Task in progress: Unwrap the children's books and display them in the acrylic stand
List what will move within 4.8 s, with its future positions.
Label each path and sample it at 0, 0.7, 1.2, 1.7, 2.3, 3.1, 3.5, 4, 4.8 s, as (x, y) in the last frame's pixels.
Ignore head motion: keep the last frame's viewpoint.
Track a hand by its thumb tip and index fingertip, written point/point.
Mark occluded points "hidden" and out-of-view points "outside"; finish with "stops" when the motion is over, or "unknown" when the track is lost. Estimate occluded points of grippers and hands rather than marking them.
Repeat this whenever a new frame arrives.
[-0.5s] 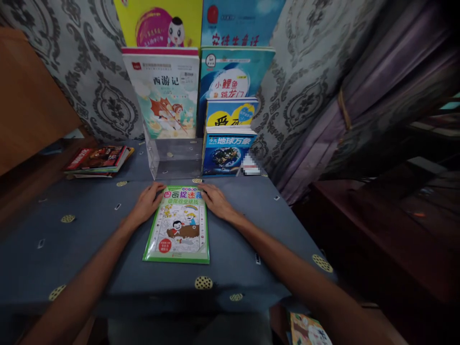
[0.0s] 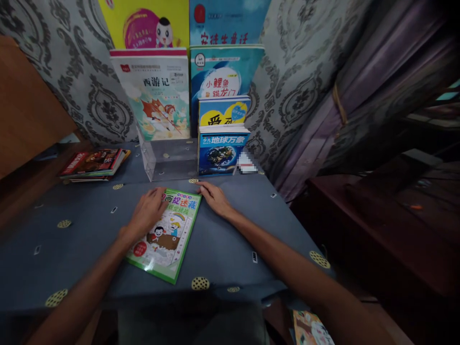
green children's picture book: (165, 233) (154, 235) (153, 220) (158, 224) (164, 224) (168, 225) (169, 224) (167, 226) (163, 219)
left hand: (168, 200)/(169, 192) (187, 227)/(187, 208) (151, 235)/(173, 222) (171, 193)/(175, 193) (183, 195)/(182, 200) (148, 210)/(150, 199) (148, 210)/(150, 199) (155, 217)/(158, 208) (167, 241)/(167, 236)
right hand: (199, 187)/(193, 184) (199, 186)/(193, 186) (190, 196)/(185, 204) (198, 184)/(183, 204) (191, 206)/(193, 206) (195, 203)/(192, 201) (175, 247)/(164, 228) (185, 219)/(177, 205) (185, 219)/(176, 207)

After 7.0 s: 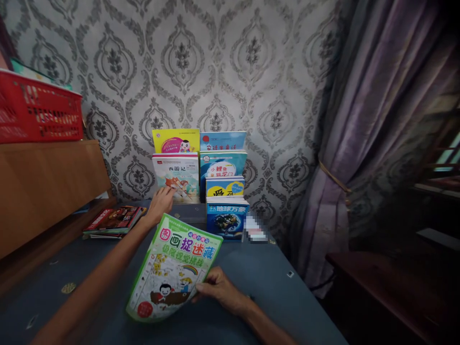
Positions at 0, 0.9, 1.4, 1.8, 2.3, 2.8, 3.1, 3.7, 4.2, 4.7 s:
green children's picture book: (172, 269) (182, 247) (182, 210) (173, 156) (174, 158) (181, 164) (175, 167) (175, 174) (174, 177) (176, 179)
right hand: (197, 289)/(186, 288) (198, 265)/(190, 269) (195, 225)/(196, 231) (188, 168)/(189, 171) (185, 167)/(187, 168) unknown

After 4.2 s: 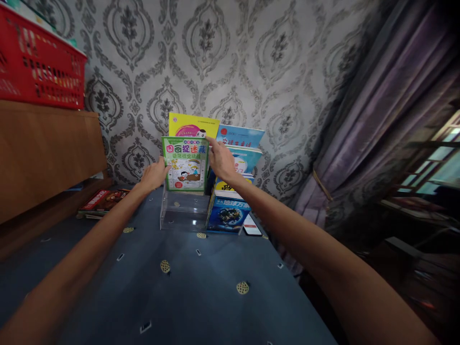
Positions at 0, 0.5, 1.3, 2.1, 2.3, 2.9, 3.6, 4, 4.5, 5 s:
right hand: (212, 151)/(206, 139) (213, 152)/(209, 147) (197, 186)/(200, 180) (196, 191)/(200, 182) (195, 192)/(199, 183) (197, 181)/(204, 167) stops

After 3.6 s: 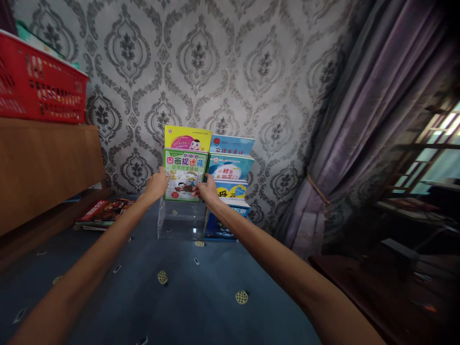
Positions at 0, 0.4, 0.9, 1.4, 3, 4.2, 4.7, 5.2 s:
left hand: (168, 177)/(164, 173) (169, 178)/(164, 174) (167, 179)/(164, 175) (167, 179)/(164, 175) (170, 177)/(168, 162) (167, 188)/(166, 169) (171, 189)/(166, 169) (172, 175)/(166, 154)
right hand: (197, 186)/(202, 173) (195, 187)/(203, 174) (195, 188)/(204, 173) (196, 188)/(202, 173) (198, 182)/(204, 168) (196, 191)/(201, 178) (197, 191)/(201, 178) (199, 175)/(202, 161)

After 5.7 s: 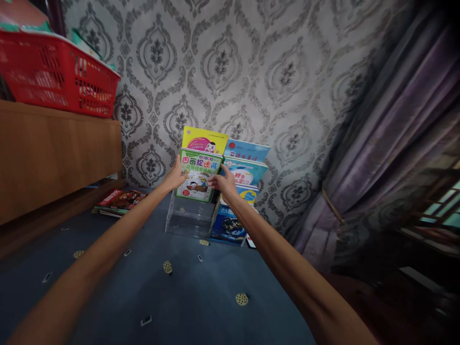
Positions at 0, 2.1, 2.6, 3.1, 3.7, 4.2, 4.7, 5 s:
red and black book: (121, 200) (121, 200) (121, 200) (121, 200) (123, 201) (125, 201) (120, 216) (120, 218)
left hand: (189, 175)/(183, 151) (211, 205)/(216, 200) (183, 217)/(189, 214) (135, 217)/(128, 202) (141, 210)/(132, 206) (139, 209)/(130, 210) (135, 225)/(130, 221) (123, 236)/(130, 221)
right hand: (213, 177)/(217, 164) (141, 259)/(133, 261) (142, 257)/(134, 257) stops

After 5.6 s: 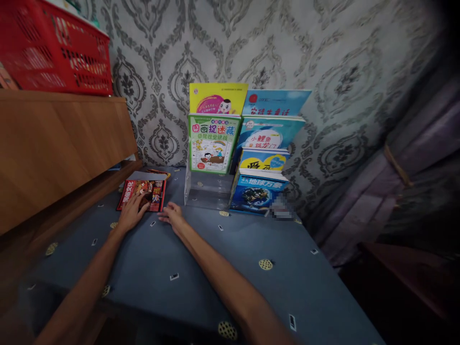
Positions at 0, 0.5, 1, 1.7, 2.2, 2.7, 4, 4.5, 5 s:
red and black book: (142, 196) (144, 200) (190, 235) (241, 249) (241, 246) (240, 237) (239, 250) stops
left hand: (148, 205)/(147, 194) (125, 196)/(125, 192) (164, 220)/(166, 223) (211, 239)/(211, 244) (224, 236)/(231, 232) (222, 243)/(233, 233) (211, 219)/(213, 213) (212, 215)/(212, 212) (214, 221)/(216, 219)
right hand: (162, 209)/(164, 204) (161, 215)/(163, 210) (211, 223)/(207, 224) (254, 234)/(248, 233) (229, 245)/(225, 226) (232, 247)/(224, 228) (226, 239)/(227, 227) (211, 238)/(202, 231) (218, 264)/(211, 251)

